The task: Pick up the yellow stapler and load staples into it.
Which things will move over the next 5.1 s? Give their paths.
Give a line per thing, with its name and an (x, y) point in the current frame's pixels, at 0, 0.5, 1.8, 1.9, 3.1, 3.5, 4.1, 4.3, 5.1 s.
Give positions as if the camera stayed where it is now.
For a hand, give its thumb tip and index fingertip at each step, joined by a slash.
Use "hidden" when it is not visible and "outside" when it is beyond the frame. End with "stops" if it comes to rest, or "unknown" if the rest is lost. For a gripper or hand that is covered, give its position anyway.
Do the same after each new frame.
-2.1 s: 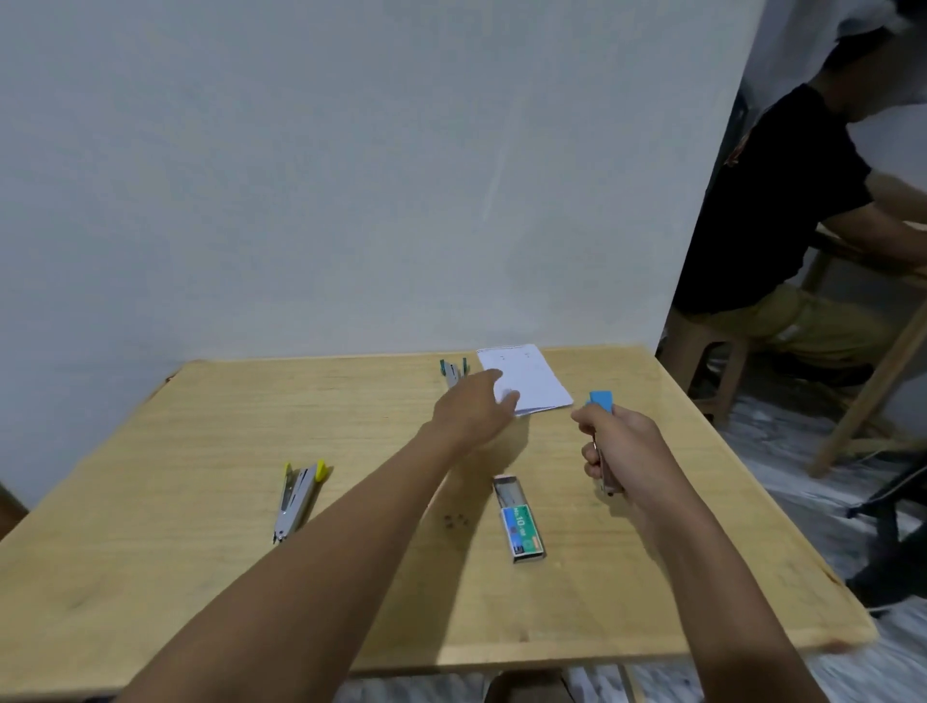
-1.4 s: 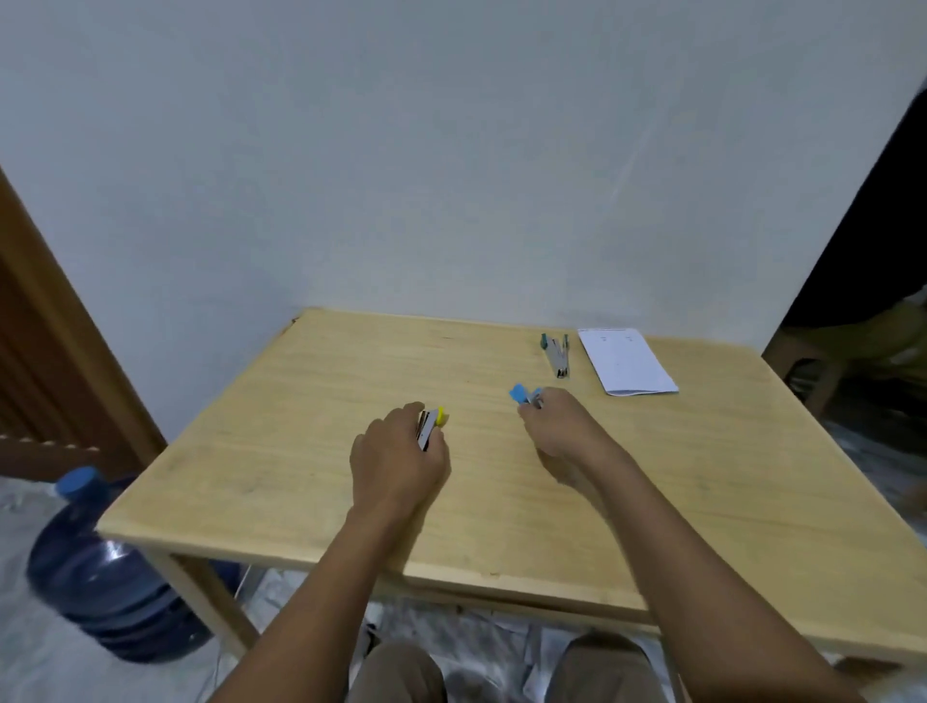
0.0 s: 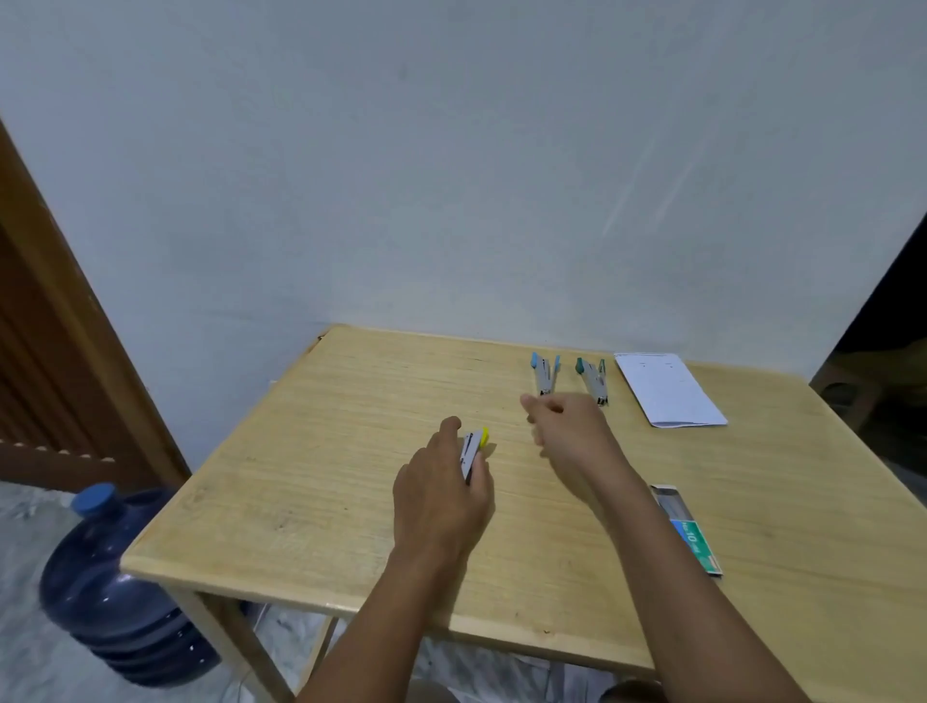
yellow stapler: (472, 451) (500, 459) (550, 476) (553, 474) (517, 542) (527, 553) (519, 555) (518, 558) (521, 564)
left hand: (482, 451)/(463, 420) (509, 462)/(485, 425) (552, 477)/(552, 468) (551, 476)/(551, 478) (498, 443)/(539, 471) (509, 445)/(552, 470) (490, 448)/(522, 497) stops
right hand: (525, 394)/(524, 415) (505, 425)/(503, 474) (564, 443)/(533, 465) (570, 441)/(536, 455) (525, 469)/(503, 427) (529, 468)/(517, 446) (531, 508)/(527, 503) (530, 511)/(529, 509) (516, 554)/(508, 549)

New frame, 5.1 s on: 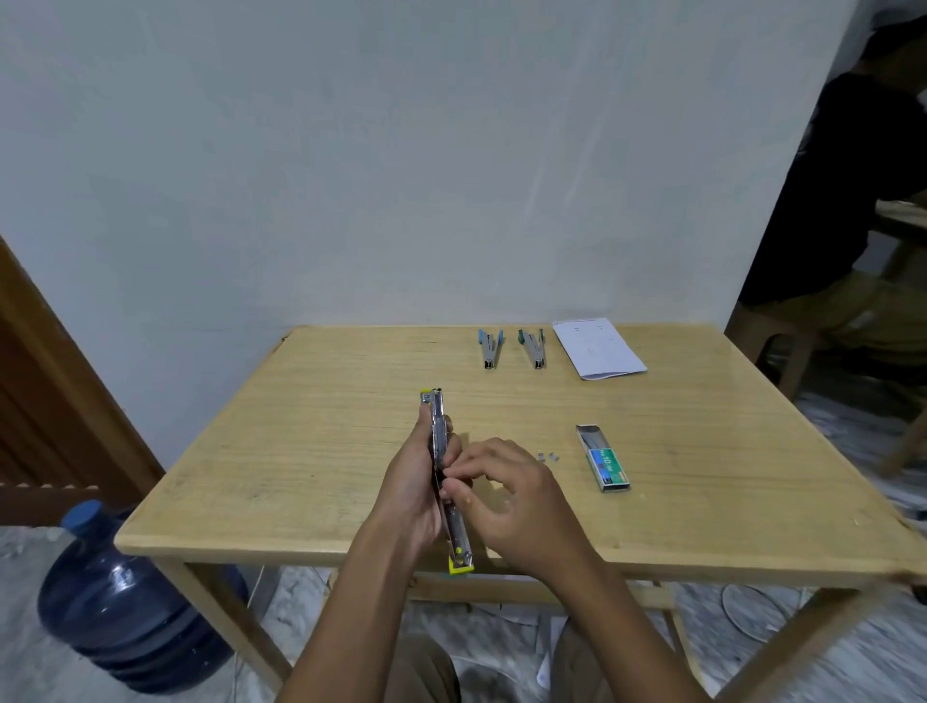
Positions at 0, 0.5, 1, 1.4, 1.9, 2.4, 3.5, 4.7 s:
yellow stapler: (445, 478) (455, 481) (461, 473) (449, 463) (521, 413) (454, 444) (457, 446) (451, 452)
left hand: (429, 399)/(453, 437) (449, 400)/(472, 433) (469, 396)/(486, 432) (492, 385)/(491, 426) (532, 395)/(511, 420) (500, 383)/(508, 423) (480, 413)/(482, 435) (472, 417)/(474, 440)
right hand: (448, 479)/(444, 477) (483, 452)/(466, 461) (483, 458)/(466, 459) (481, 454)/(469, 452) (509, 437)/(492, 418) (487, 448)/(465, 427) (492, 444)/(481, 427) (473, 469)/(464, 454)

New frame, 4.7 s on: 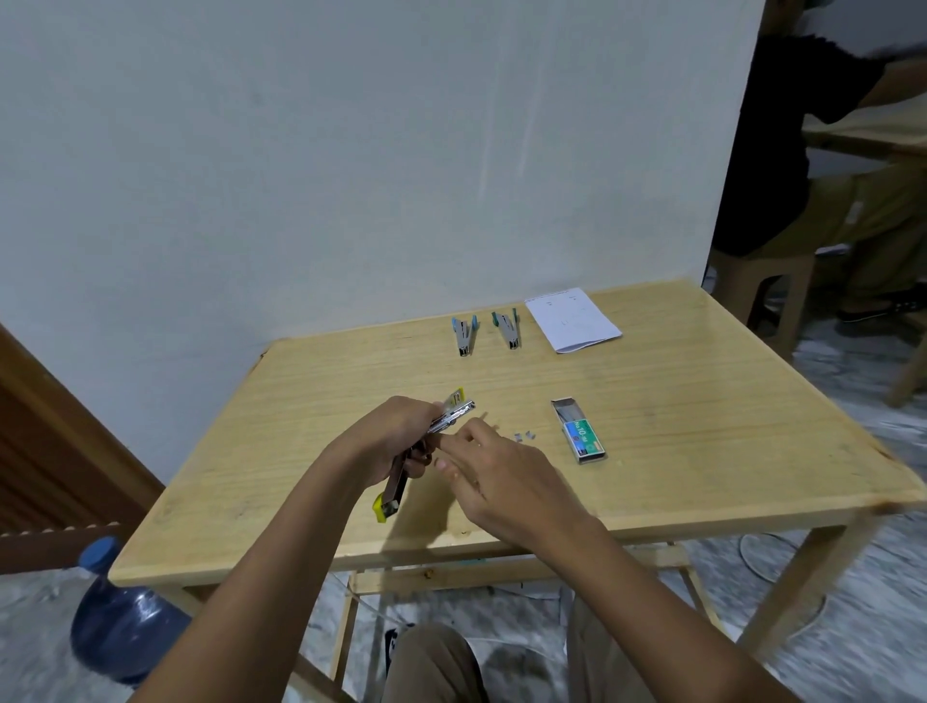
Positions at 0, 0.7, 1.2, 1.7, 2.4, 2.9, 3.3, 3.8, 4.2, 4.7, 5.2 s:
yellow stapler: (422, 445) (441, 445) (445, 440) (447, 444) (470, 443) (481, 436) (471, 443) (459, 451) (459, 451) (459, 451) (458, 473)
strip of staples: hidden hidden hidden hidden hidden hidden hidden hidden (612, 421) (606, 417) (529, 429)
left hand: (443, 407)/(446, 430) (450, 398)/(457, 427) (454, 393)/(462, 423) (454, 398)/(463, 430) (462, 417)/(458, 445) (465, 421)/(457, 437) (545, 438)/(536, 404) (553, 434)/(552, 419) (561, 427)/(569, 428) (557, 421)/(569, 396) (483, 440)/(467, 456)
right hand: (442, 459)/(435, 445) (451, 433)/(447, 420) (452, 423)/(448, 419) (463, 431)/(459, 433) (534, 419)/(529, 430) (570, 425)/(579, 404) (592, 440)/(572, 433) (561, 425)/(564, 434) (623, 418)/(617, 423) (618, 415)/(613, 422) (538, 431)/(530, 432)

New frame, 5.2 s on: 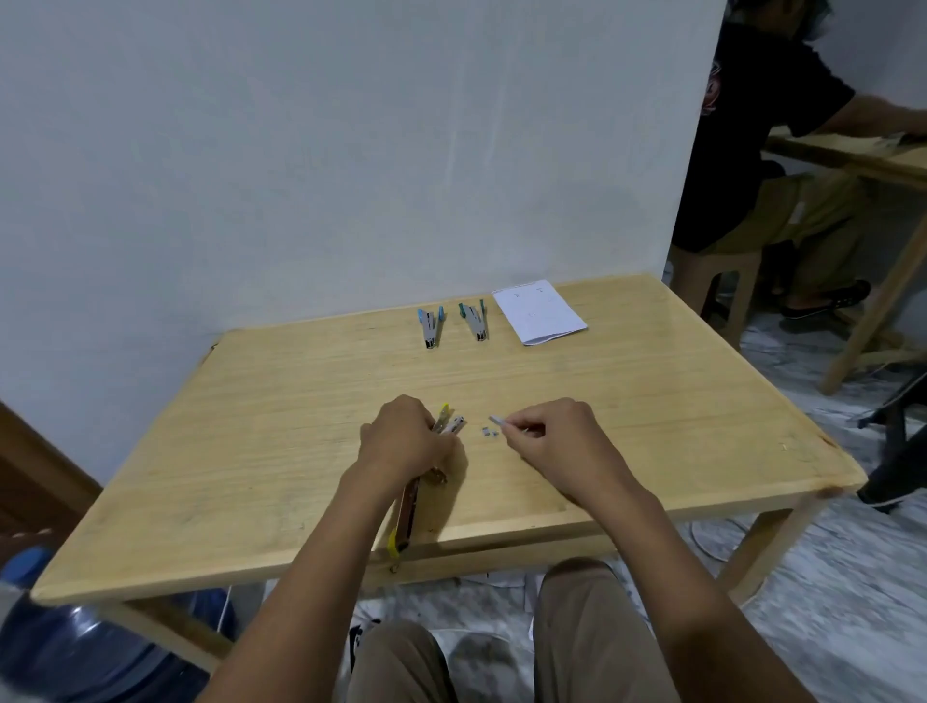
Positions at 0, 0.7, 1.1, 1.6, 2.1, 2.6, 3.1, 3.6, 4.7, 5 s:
yellow stapler: (424, 468) (404, 471) (399, 473) (394, 475) (388, 474) stops
strip of staples: (497, 422) (432, 418) (420, 421) (418, 429) (410, 433) (407, 432) (407, 424) stops
left hand: (450, 433)/(433, 450) (427, 418)/(451, 433) (419, 431)/(447, 422) (411, 431)/(442, 420) (408, 433)/(436, 423) stops
right hand: (505, 425)/(498, 425) (437, 415)/(425, 409) (429, 422)/(411, 417) (427, 416)/(411, 414) (420, 422)/(402, 418) (413, 425)/(399, 416) (415, 427)/(407, 420) (418, 425)/(412, 411) (406, 429)/(403, 425) (406, 424)/(402, 426)

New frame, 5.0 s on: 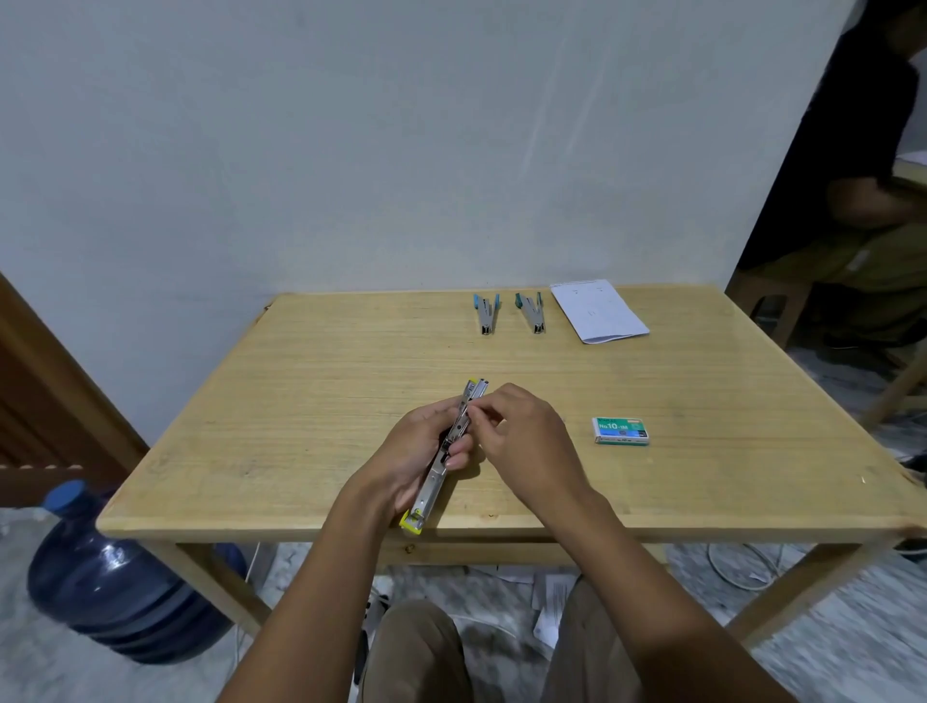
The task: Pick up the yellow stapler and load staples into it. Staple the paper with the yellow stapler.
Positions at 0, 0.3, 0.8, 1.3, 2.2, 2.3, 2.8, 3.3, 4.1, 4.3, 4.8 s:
yellow stapler: (445, 452) (445, 453) (445, 453) (447, 440) (502, 404) (502, 405) (531, 407) (696, 364) (754, 320) (721, 311) (700, 332)
folded white paper: (600, 312) (600, 312) (600, 312) (600, 312) (600, 312) (600, 312) (600, 312) (605, 307) (631, 278) (637, 300) (594, 335)
left hand: (464, 412)/(494, 412) (465, 411)/(494, 414) (461, 411)/(493, 413) (451, 397)/(475, 397) (498, 406)/(527, 387) (498, 407)/(528, 391) (519, 395)/(555, 400) (599, 304)/(574, 317) (612, 298)/(615, 301) (612, 319)/(617, 312) (560, 325)/(574, 322)
right hand: (472, 407)/(465, 408) (473, 402)/(469, 410) (479, 400)/(476, 416) (444, 457)/(455, 438) (522, 364)/(497, 374) (518, 363)/(498, 374) (546, 362)/(527, 378) (693, 308)/(677, 336) (719, 288)/(711, 304) (680, 296)/(683, 307) (652, 298)/(659, 329)

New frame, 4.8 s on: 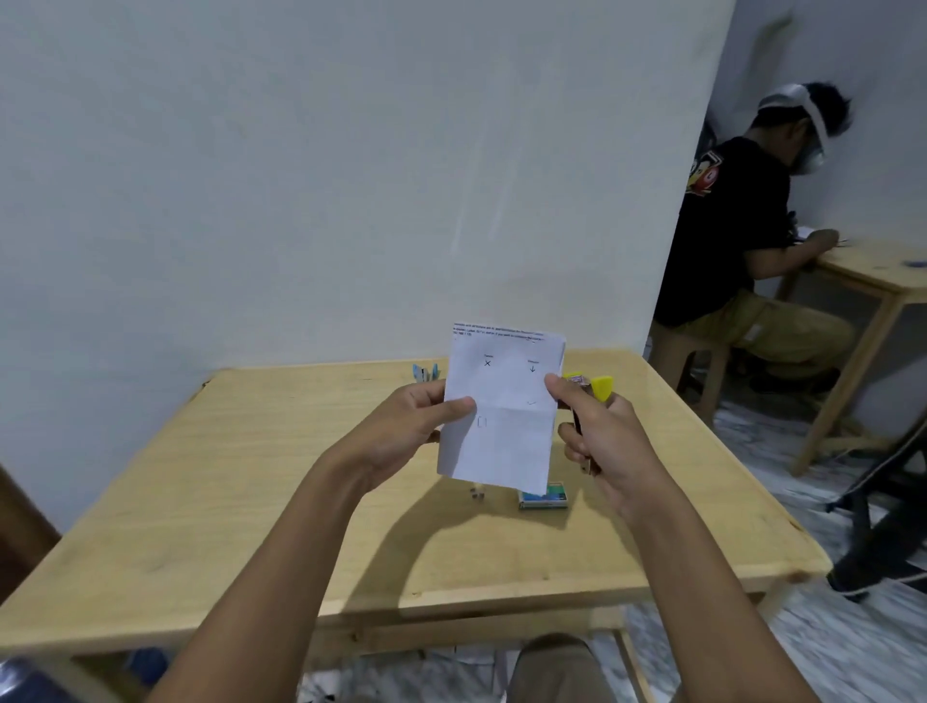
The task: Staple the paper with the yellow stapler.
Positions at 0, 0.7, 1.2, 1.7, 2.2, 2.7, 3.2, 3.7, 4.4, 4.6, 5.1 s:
yellow stapler: (589, 403) (532, 423) (498, 443) (498, 444) (490, 442) (473, 500) (468, 500) (467, 501) (476, 495) (473, 498) (475, 504)
folded white paper: (501, 407) (463, 390) (414, 411) (404, 435) (408, 416) (406, 416) (404, 422) (404, 421) (407, 432) (405, 435) (404, 441)
left hand: (471, 400)/(487, 395) (444, 383)/(463, 409) (404, 407)/(405, 386) (392, 398)/(403, 395) (435, 431)/(439, 426) (432, 435)/(434, 429) (430, 446)/(429, 437) (431, 453)/(430, 445) (417, 432)/(432, 437) (407, 431)/(424, 432) (408, 436)/(424, 434)
right hand: (546, 374)/(558, 400) (497, 396)/(507, 417) (459, 422)/(466, 436) (452, 424)/(449, 441) (451, 425)/(447, 439) (442, 446)/(439, 475) (453, 442)/(436, 467) (450, 449)/(434, 467) (449, 444)/(437, 457) (446, 447)/(442, 466) (439, 453)/(433, 471)

